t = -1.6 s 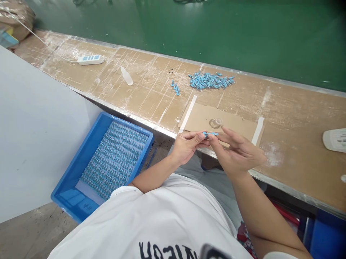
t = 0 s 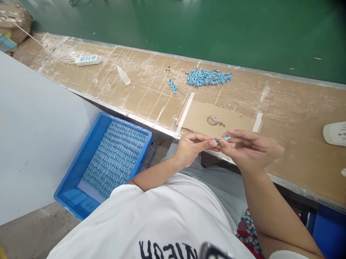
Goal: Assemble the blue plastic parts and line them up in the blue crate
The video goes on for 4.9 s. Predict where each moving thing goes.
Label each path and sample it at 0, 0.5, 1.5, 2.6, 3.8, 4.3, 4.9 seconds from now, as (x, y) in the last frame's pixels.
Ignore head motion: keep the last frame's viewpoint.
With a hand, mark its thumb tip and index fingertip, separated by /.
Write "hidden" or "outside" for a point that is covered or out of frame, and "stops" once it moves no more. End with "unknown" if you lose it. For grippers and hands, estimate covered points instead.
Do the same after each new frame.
small blue plastic assembly: (222, 140) (224, 142) (224, 138) (228, 151) (226, 154) (224, 157) (224, 151)
left hand: (216, 141)/(213, 141) (217, 143)/(215, 141) (217, 138)/(215, 140) (227, 160)/(215, 151) (224, 165)/(219, 158) (223, 163)/(218, 162) (226, 165)/(217, 157)
right hand: (216, 141)/(228, 132) (218, 145)/(237, 131) (219, 137)/(230, 128) (222, 157)/(234, 145) (223, 155)/(231, 146) (221, 157)/(227, 149) (219, 152)/(228, 143)

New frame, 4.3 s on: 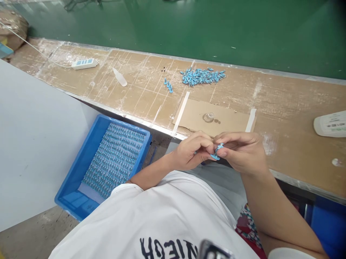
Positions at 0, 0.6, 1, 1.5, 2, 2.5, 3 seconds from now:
small blue plastic assembly: (217, 152) (217, 146) (213, 145) (210, 146) (213, 148) (212, 149) (211, 138)
left hand: (216, 157)/(212, 156) (219, 159)/(211, 152) (213, 155)/(211, 150) (210, 157)/(203, 148) (213, 158)/(205, 147) (213, 160)/(208, 149) (210, 150)/(200, 139)
right hand: (214, 152)/(219, 144) (212, 147)/(221, 138) (208, 149)/(215, 138) (207, 145)/(212, 138) (208, 149)/(213, 141) (208, 150)/(213, 141) (210, 135)/(216, 131)

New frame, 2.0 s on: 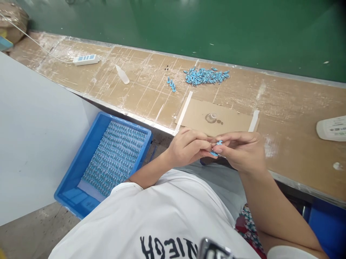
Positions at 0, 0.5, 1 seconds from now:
small blue plastic assembly: (217, 148) (216, 150) (215, 139)
left hand: (217, 159)/(209, 148) (217, 160)/(212, 150) (214, 151)/(204, 139)
right hand: (212, 149)/(217, 141) (211, 150)/(217, 141) (215, 136)/(221, 132)

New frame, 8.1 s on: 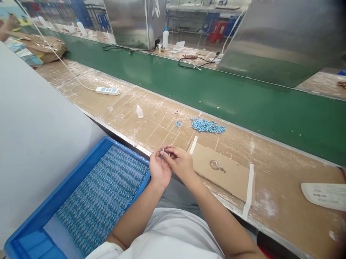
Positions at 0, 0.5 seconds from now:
bunch of assembled blue plastic parts: (163, 152) (169, 169)
left hand: (157, 150)/(164, 148) (169, 163)/(170, 160)
right hand: (164, 153)/(164, 152) (182, 170)/(180, 166)

